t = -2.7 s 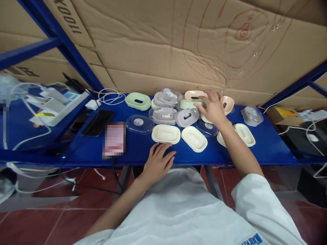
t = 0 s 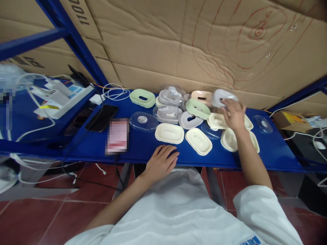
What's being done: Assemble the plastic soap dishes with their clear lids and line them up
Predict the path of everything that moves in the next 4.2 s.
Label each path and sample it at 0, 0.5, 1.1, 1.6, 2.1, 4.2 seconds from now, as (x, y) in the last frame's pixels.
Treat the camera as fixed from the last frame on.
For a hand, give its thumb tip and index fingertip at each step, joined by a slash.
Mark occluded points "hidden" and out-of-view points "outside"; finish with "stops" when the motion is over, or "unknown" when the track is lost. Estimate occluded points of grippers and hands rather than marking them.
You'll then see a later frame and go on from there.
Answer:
lavender-gray slotted soap dish insert: (224, 98) (207, 97) stops
lavender-gray slotted soap dish insert: (191, 119) (191, 119) (187, 125) (169, 140) (169, 144) (168, 132)
clear oval lid: (144, 122) (144, 122) (144, 122) (144, 122) (144, 122) (170, 136)
cream soap dish base: (170, 133) (171, 144) (166, 144) (169, 147) (171, 148) (168, 143)
left hand: (175, 159)/(178, 154) (173, 155)/(177, 152) (168, 156)/(173, 153) (165, 154)/(165, 139) (167, 154)/(171, 146) unknown
right hand: (222, 108)/(221, 101) (194, 150)/(192, 142) (196, 139)/(189, 132) (170, 150)/(164, 147) (175, 146)/(169, 140) (174, 151)/(168, 140)

